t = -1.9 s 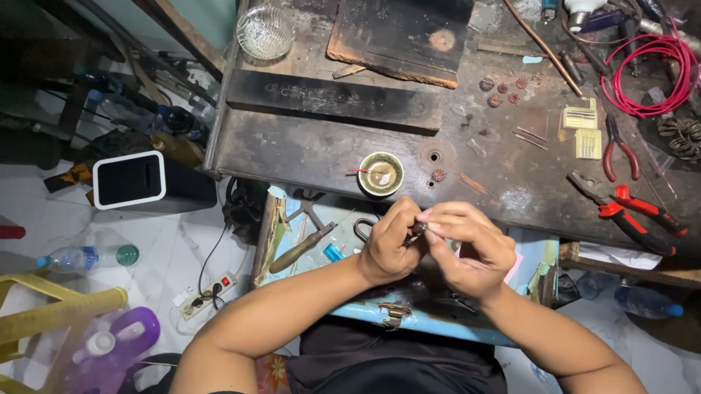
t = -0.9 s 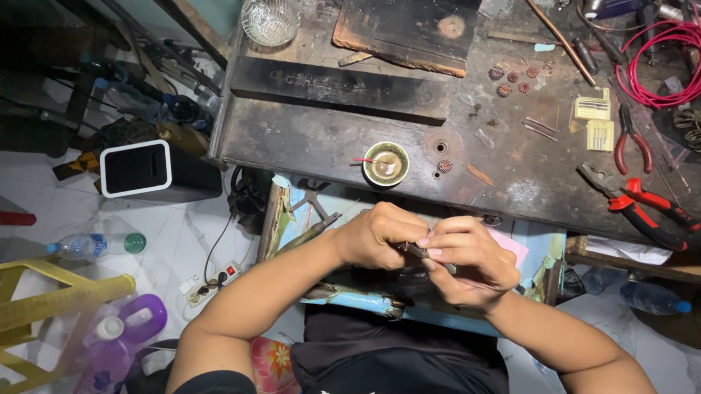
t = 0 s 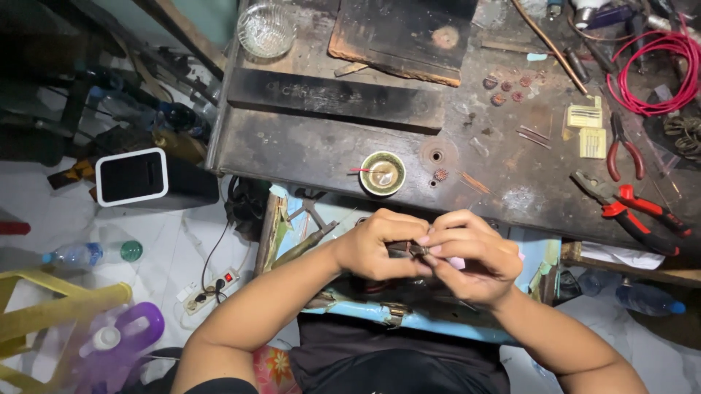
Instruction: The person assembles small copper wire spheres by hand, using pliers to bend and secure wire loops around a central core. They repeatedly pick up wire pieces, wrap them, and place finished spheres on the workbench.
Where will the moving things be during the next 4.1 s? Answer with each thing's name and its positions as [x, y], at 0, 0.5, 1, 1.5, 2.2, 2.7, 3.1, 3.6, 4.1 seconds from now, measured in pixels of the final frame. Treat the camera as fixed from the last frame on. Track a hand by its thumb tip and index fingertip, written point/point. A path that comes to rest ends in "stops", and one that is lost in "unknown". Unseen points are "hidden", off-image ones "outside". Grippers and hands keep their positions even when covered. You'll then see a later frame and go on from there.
dark steel pliers with reddish handles: [403, 248] [408, 233] [406, 231] [406, 238] [417, 221] [418, 220] [418, 219] [417, 220] [417, 226]
small copper wire loop: [423, 251] [428, 229] [425, 226] [424, 234] [448, 203] [434, 208] [433, 206] [432, 206] [427, 219]
left hand: [434, 268]/[421, 261] [429, 240]/[427, 245] [428, 236]/[419, 247] [427, 241]/[418, 255] [434, 222]/[438, 234] [435, 223]/[435, 242] [432, 221]/[432, 242] [432, 222]/[431, 242] [431, 227]/[426, 249]
right hand: [426, 251]/[432, 252] [430, 233]/[435, 235] [427, 229]/[434, 231] [422, 235]/[430, 239] [447, 203]/[455, 204] [438, 207]/[444, 209] [435, 206]/[440, 208] [436, 207]/[439, 208] [432, 217]/[434, 217]

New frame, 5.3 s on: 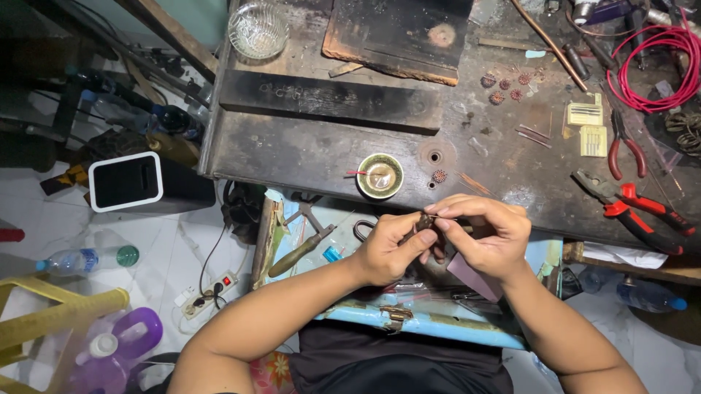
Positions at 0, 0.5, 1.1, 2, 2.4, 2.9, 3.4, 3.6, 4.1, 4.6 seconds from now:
dark steel pliers with reddish handles: [418, 227] [418, 227] [413, 230] [430, 279] [435, 274] stops
small copper wire loop: [432, 218] [431, 219] [428, 222] [474, 172] [434, 201] [428, 189] hidden hidden hidden hidden
woven copper wire sphere: [439, 176] [439, 176] [439, 176] [439, 176] [439, 176] [439, 176] [446, 173] [451, 168] [463, 164] [469, 159]
left hand: [433, 230]/[431, 250] [432, 229]/[433, 249] [432, 229]/[424, 252] [438, 272]/[437, 264] [426, 209]/[435, 196] [422, 187]/[420, 187] [420, 193]/[418, 194] [417, 195]/[415, 197] [416, 266]/[422, 270] [402, 273]/[397, 285]
right hand: [438, 216]/[443, 217] [437, 218]/[442, 220] [431, 224]/[439, 224] [480, 168]/[482, 168] [440, 198]/[434, 195] [453, 190]/[461, 161] [446, 183]/[448, 164] [451, 175]/[453, 157] [461, 172]/[473, 151] [468, 167]/[478, 151]

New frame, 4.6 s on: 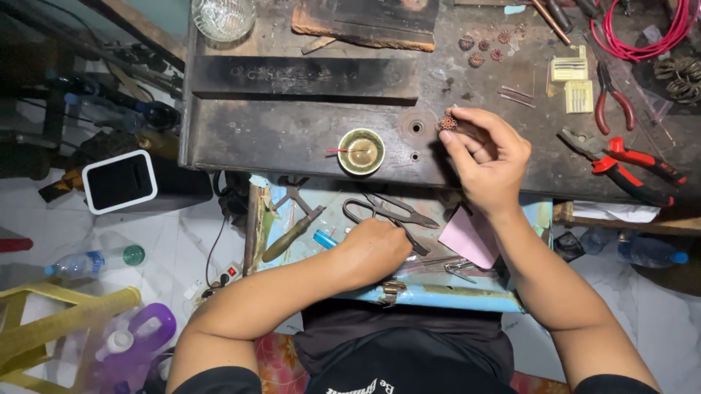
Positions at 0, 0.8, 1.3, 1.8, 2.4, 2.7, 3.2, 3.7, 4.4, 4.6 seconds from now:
dark steel pliers with reddish handles: [404, 236] [404, 236] [419, 254] [402, 225] [407, 255] hidden hidden hidden hidden hidden
woven copper wire sphere: [448, 124] [565, 91] [480, 112] [474, 112] hidden hidden hidden [416, 141] [426, 155] [423, 158]
small red-handled needle-nose pliers: [608, 91] [608, 91] [608, 91] [608, 91] [608, 91] [613, 94] [628, 88] [380, 146] [398, 172] [398, 173]
left hand: [395, 247]/[391, 258] [382, 225]/[403, 227] [389, 240]/[401, 245] [391, 211]/[393, 208] [413, 237]/[400, 232] [422, 233]/[410, 230] [426, 215]/[433, 206] [381, 154]/[399, 138] [408, 178]/[421, 165] [407, 175]/[418, 163]
right hand: [448, 132]/[457, 114] [554, 100]/[580, 85] [474, 120]/[490, 100] [472, 122]/[489, 99] [623, 95]/[629, 76] [621, 97]/[638, 81] [646, 88]/[674, 68] [417, 149]/[419, 128] [423, 163]/[437, 144] [418, 165]/[433, 148]

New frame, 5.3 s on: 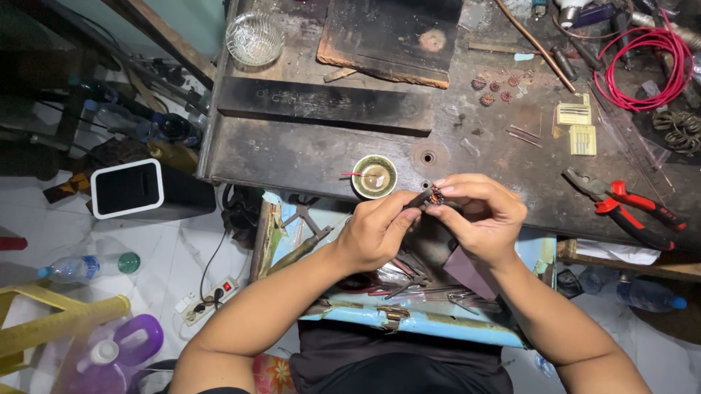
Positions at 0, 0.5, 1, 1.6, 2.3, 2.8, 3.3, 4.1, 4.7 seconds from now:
small red-handled needle-nose pliers: [413, 205] [414, 212] [411, 215] [409, 219] [412, 215] [416, 217] stops
left hand: [414, 208]/[426, 208] [416, 214]/[425, 219] [418, 216]/[428, 229] [415, 221]/[419, 238] [419, 220]/[426, 229] [426, 223]/[433, 231] [421, 222]/[430, 239] [418, 224]/[420, 240] [424, 224]/[432, 232]
right hand: [429, 205]/[444, 190] [432, 212]/[446, 200] [433, 216]/[443, 205] [433, 214]/[442, 204] [433, 214]/[445, 205] [443, 206]/[450, 192] [444, 201]/[442, 189] [440, 209]/[438, 197] [437, 209]/[454, 208]

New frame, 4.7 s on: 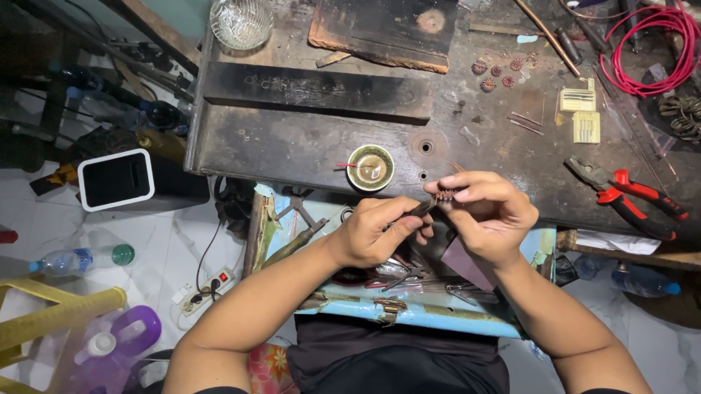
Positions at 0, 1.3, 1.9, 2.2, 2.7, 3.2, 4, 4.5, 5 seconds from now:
woven copper wire sphere: [445, 196] [436, 204] [446, 198] [445, 195] [446, 172] [443, 176] [433, 191] stops
small red-handled needle-nose pliers: [416, 212] [413, 220] [422, 227] [421, 225] [418, 210] [416, 202] [410, 201] [409, 203] [410, 207]
left hand: [423, 218]/[431, 226] [419, 220]/[423, 234] [426, 232]/[439, 236] [425, 231]/[437, 237] [422, 215]/[436, 229] [418, 207]/[435, 217] [413, 204]/[423, 213] [411, 205]/[418, 220] [414, 208]/[420, 225]
right hand: [436, 201]/[454, 201] [429, 213]/[447, 212] [448, 204]/[464, 203] [449, 200]/[460, 195] [450, 186]/[459, 163] [442, 186]/[456, 176] [429, 201]/[443, 188] [429, 203]/[443, 195] [430, 204]/[445, 194]

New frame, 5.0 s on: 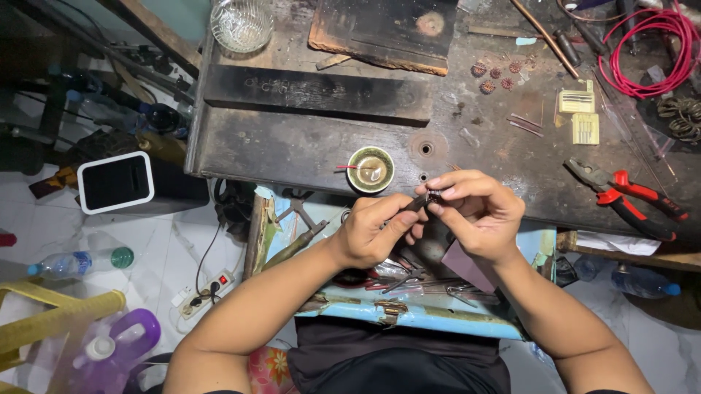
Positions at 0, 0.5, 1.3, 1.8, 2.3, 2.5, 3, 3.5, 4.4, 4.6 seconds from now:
woven copper wire sphere: [434, 196] [433, 197] [434, 197] [441, 182] [441, 177] [438, 177] [436, 184] [435, 189] stops
left hand: [414, 210]/[421, 226] [416, 213]/[420, 231] [417, 212]/[425, 225] [418, 214]/[432, 222] [416, 206]/[432, 216] [414, 205]/[430, 217] [413, 205]/[427, 215] [412, 210]/[420, 226] [417, 212]/[432, 218] [419, 212]/[433, 219]
right hand: [431, 205]/[446, 196] [432, 207]/[445, 198] [431, 207]/[445, 199] [442, 189]/[451, 176] [447, 185]/[451, 167] [445, 186]/[450, 165] [438, 192]/[444, 176] [436, 197]/[443, 185] [434, 198]/[453, 200] [431, 198]/[450, 203]

